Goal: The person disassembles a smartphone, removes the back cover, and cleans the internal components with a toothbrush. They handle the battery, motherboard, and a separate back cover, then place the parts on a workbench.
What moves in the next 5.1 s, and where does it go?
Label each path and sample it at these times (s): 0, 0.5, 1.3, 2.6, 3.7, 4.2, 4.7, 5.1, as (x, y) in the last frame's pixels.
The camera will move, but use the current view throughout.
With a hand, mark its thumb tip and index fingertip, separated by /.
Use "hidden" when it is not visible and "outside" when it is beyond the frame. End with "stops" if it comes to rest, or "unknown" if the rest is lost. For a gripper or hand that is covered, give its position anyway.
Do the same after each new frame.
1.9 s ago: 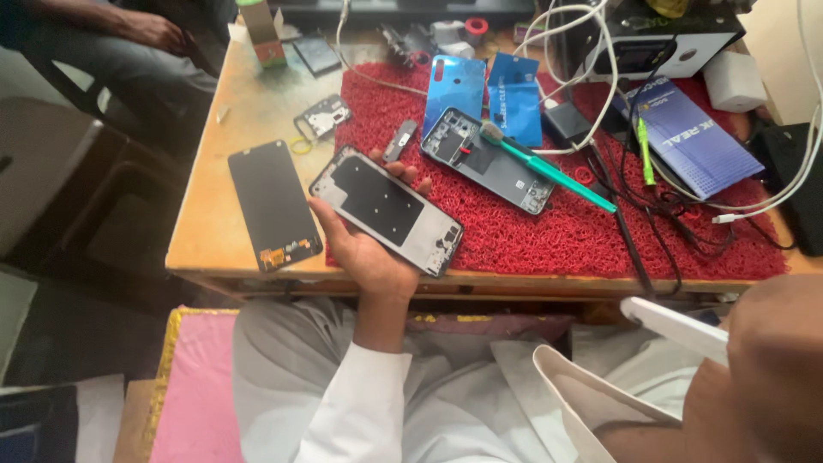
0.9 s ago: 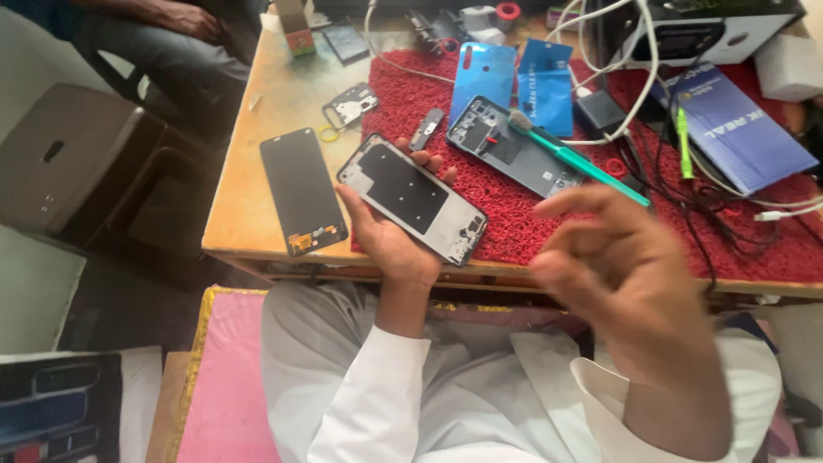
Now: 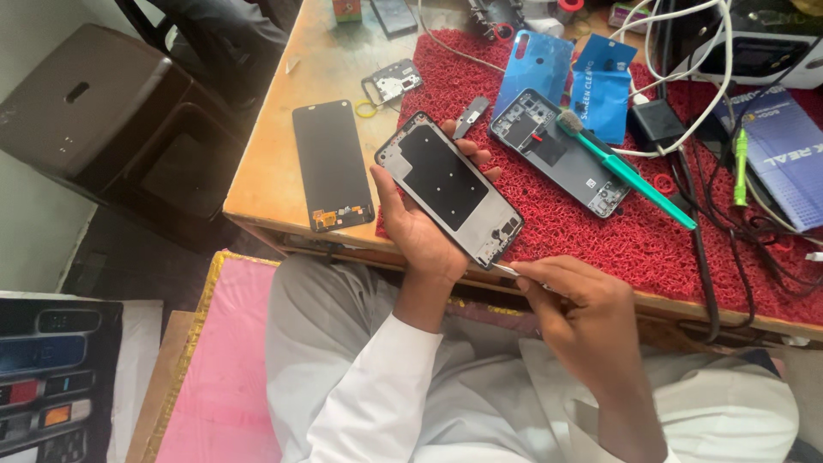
metal tweezers: (527, 278) (530, 276) (531, 271) (523, 277) (514, 282) (503, 277) stops
left hand: (369, 166)/(446, 122) (366, 174)/(444, 132) (364, 175)/(446, 132) (365, 175)/(451, 141) (361, 177)/(450, 139) (360, 181)/(446, 139) (354, 184)/(439, 138) (352, 185)/(438, 136)
right hand: (523, 282)/(516, 265) (526, 276)/(522, 257) (525, 271)/(525, 258) (509, 279)/(511, 267) (504, 285)/(506, 270) (491, 278)/(493, 266) (503, 288)/(496, 271) (501, 284)/(495, 268)

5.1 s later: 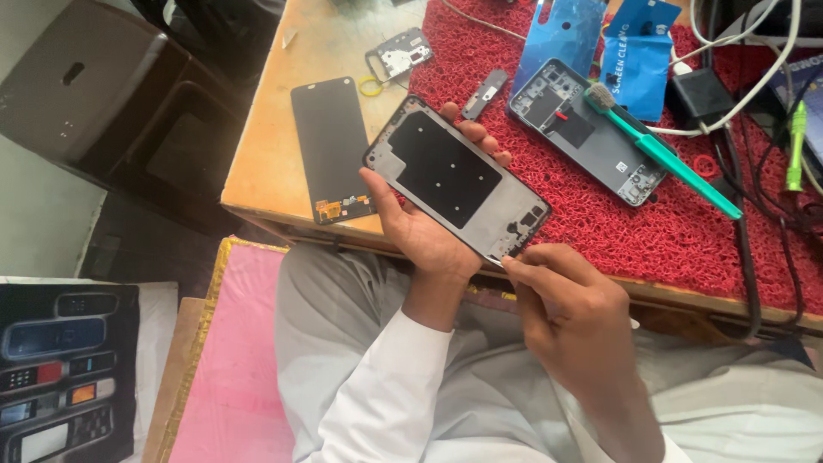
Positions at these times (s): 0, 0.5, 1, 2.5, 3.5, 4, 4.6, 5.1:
opened phone chassis with battery: (457, 181) (461, 181) (463, 185) (475, 192) (469, 184) (462, 190) (463, 193) (463, 200)
metal tweezers: (519, 273) (508, 265) (489, 252) (483, 242) (471, 232) (465, 236) (457, 235) (440, 229)
left hand: (355, 170)/(448, 114) (361, 168)/(455, 119) (361, 169)/(459, 120) (380, 171)/(483, 122) (376, 167)/(478, 127) (371, 182)/(474, 144) (374, 195)/(480, 158) (374, 194)/(480, 156)
right hand: (517, 278)/(511, 261) (507, 270)/(497, 251) (492, 259)/(477, 237) (477, 254)/(469, 224) (464, 250)/(462, 216) (470, 252)/(456, 222) (462, 249)/(446, 222) (439, 242)/(430, 217)

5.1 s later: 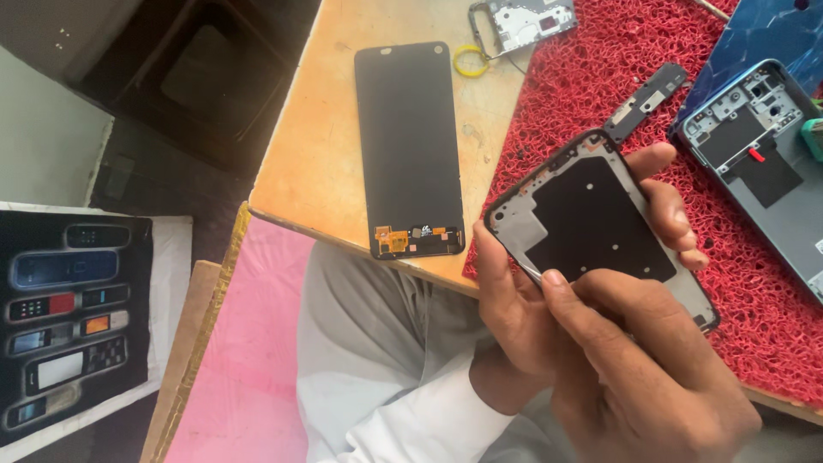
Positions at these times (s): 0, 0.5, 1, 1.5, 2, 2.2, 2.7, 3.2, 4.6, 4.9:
opened phone chassis with battery: (601, 255) (605, 257) (598, 252) (593, 242) (592, 245) (598, 244) (646, 215) (649, 245) (615, 281) (612, 277)
metal tweezers: (562, 296) (565, 292) (590, 300) (605, 304) (588, 297) (583, 286) (633, 265) (604, 269) (822, 367) (794, 363)
left hand: (460, 223)/(636, 187) (467, 222)/(643, 191) (461, 218)/(630, 187) (458, 219)/(624, 182) (455, 217)/(622, 179) (463, 213)/(628, 176) (504, 198)/(690, 138) (532, 203)/(697, 162) (488, 225)/(630, 166) (508, 233)/(625, 182)
right hand: (552, 310)/(552, 280) (555, 304)/(554, 276) (586, 312)/(591, 285) (598, 325)/(599, 289) (587, 310)/(586, 285) (579, 301)/(579, 272) (583, 262)/(604, 229) (582, 279)/(617, 267) (795, 375)/(809, 325) (781, 372)/(782, 330)

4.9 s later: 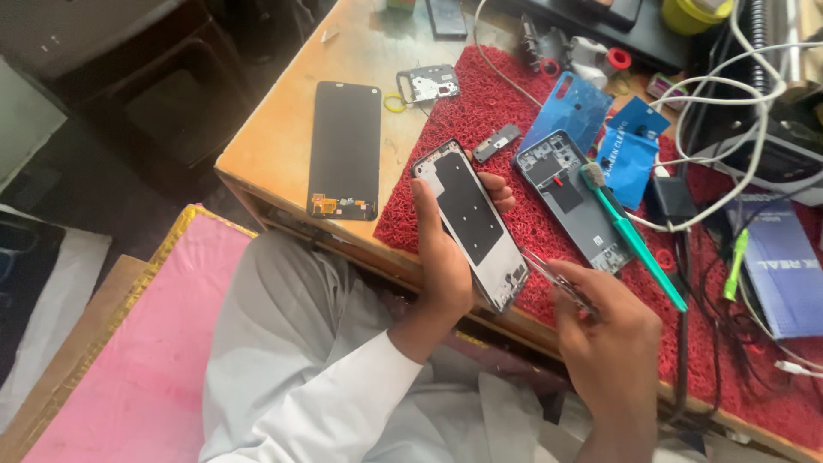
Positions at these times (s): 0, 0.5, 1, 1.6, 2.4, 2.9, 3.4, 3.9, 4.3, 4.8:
opened phone chassis with battery: (471, 226) (451, 234) (438, 196) (463, 270) (486, 275) (494, 292) (503, 271) (503, 268) (486, 236) (479, 239)
metal tweezers: (561, 283) (536, 285) (544, 338) (556, 323) (592, 352) (601, 363) (626, 340) (614, 311) hidden hidden
left hand: (411, 185)/(482, 170) (414, 196)/(451, 176) (405, 161)/(428, 156) (422, 214)/(474, 200) (440, 217)/(501, 214) (442, 233)/(511, 228) (468, 209)/(527, 215) (507, 220)/(528, 197) (491, 191)/(511, 162) (474, 203)/(488, 168)
right hand: (555, 290)/(556, 263) (528, 289)/(535, 277) (537, 331)/(550, 320) (538, 313)/(550, 313) (578, 352)/(592, 343) (599, 366)/(600, 360) (610, 324)/(622, 318) (594, 294)/(601, 292) (646, 342)/(639, 334) (633, 365)/(630, 352)

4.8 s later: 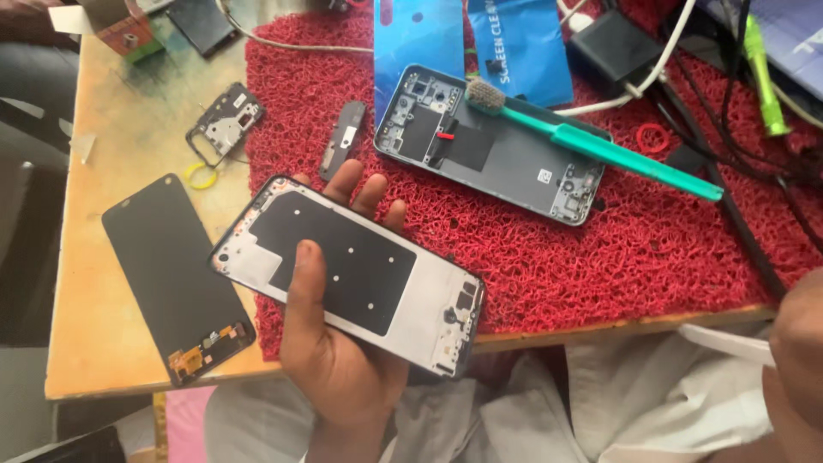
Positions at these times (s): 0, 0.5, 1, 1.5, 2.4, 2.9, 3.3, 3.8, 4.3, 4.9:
opened phone chassis with battery: (350, 277) (337, 290) (328, 290) (323, 292) (242, 308) (320, 363) (318, 348) (344, 372) (343, 361) (333, 373)
metal tweezers: hidden hidden (550, 294) (544, 312) (538, 275) (501, 280) (501, 276) (498, 280) (503, 281) (490, 279)
left hand: (301, 247)/(312, 178) (256, 275)/(316, 197) (219, 286)/(295, 198) (221, 312)/(300, 226) (151, 385)/(273, 212) (192, 333)/(213, 253) (188, 365)/(196, 276) (317, 319)/(322, 265) (303, 324)/(319, 261) (289, 324)/(298, 264)
right hand: (671, 280)/(661, 260) (619, 293)/(605, 263) (563, 307)/(531, 275) (563, 321)/(525, 291) (546, 284)/(526, 262) (510, 294)/(489, 263) (505, 286)/(489, 258) (499, 285)/(488, 261) (503, 286)/(493, 261) (486, 282)/(480, 260)

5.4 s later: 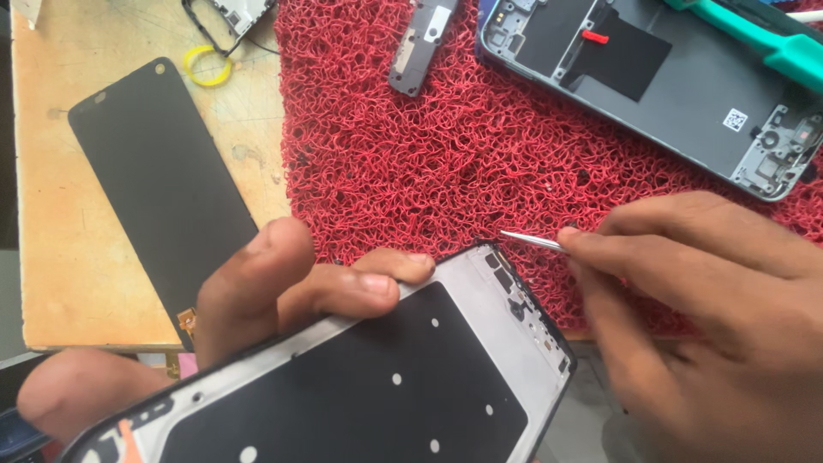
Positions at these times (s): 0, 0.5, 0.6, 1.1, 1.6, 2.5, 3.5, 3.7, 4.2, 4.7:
opened phone chassis with battery: (338, 406) (298, 414) (291, 378) (441, 221) (371, 246) (320, 211) (311, 201) (311, 207) (314, 209) (308, 203)
metal tweezers: (584, 251) (632, 310) (601, 370) (786, 329) (713, 296) (590, 352) (651, 319) (625, 294) (597, 299) (597, 286)
left hand: (222, 366)/(273, 239) (20, 343)/(174, 176) (18, 353)/(79, 178) (326, 354)/(273, 164) (393, 350)/(277, 200) (407, 320)/(334, 232) (402, 320)/(312, 214) (397, 319)/(312, 217) (401, 322)/(288, 214) (398, 314)/(281, 210)
right hand: (580, 256)/(576, 223) (558, 396)/(554, 259) (529, 450)/(517, 303) (627, 279)/(597, 237) (627, 301)/(655, 213) (589, 362)/(561, 318) (616, 333)/(605, 275) (606, 301)/(587, 259) (591, 292)/(567, 269) (588, 282)/(563, 258)

